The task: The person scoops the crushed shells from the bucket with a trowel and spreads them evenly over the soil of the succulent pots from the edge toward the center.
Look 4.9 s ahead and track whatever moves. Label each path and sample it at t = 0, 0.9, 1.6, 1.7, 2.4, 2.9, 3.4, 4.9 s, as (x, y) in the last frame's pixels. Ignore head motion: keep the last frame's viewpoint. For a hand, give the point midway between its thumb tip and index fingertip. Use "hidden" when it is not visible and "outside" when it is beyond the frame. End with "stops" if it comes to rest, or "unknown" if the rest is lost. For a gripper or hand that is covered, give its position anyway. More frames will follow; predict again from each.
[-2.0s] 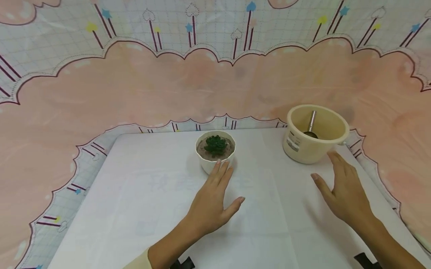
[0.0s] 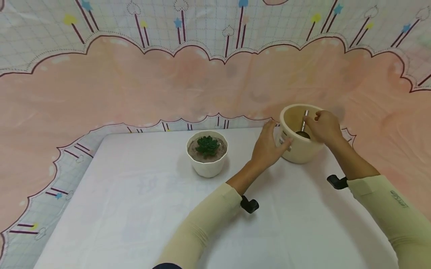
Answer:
metal scoop trowel: (303, 129) (302, 130) (304, 129) (306, 126) (312, 126) (311, 128) (311, 127) (304, 125)
left hand: (280, 129) (289, 122) stops
right hand: (306, 115) (297, 120) (302, 112) (307, 108) (318, 111) (315, 115) (315, 115) (309, 115)

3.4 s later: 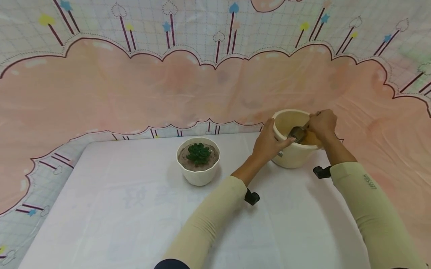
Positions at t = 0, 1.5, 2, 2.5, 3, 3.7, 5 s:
metal scoop trowel: (301, 131) (295, 130) (291, 130) (289, 134) (292, 136) (293, 135) (297, 129)
right hand: (304, 119) (299, 119) (292, 119) (285, 126) (286, 130) (289, 129) (304, 118)

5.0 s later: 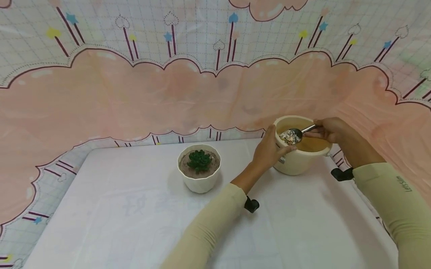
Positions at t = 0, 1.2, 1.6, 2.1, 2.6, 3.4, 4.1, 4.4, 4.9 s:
metal scoop trowel: (298, 134) (308, 124) (318, 125) (317, 124) (312, 123) (275, 123) (242, 136) (239, 141) (239, 147)
left hand: (283, 135) (281, 133) (282, 134) (282, 134) (277, 131) (248, 128) (190, 136) (183, 147) (186, 162)
right hand: (305, 123) (323, 119) (332, 123) (333, 123) (325, 120) (287, 117) (255, 129) (253, 133) (254, 137)

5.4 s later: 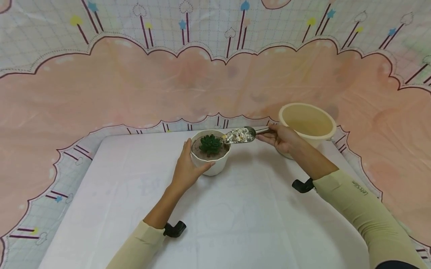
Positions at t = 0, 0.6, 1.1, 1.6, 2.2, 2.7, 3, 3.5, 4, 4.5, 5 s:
right hand: (262, 125) (259, 122) (259, 119) (258, 118) stops

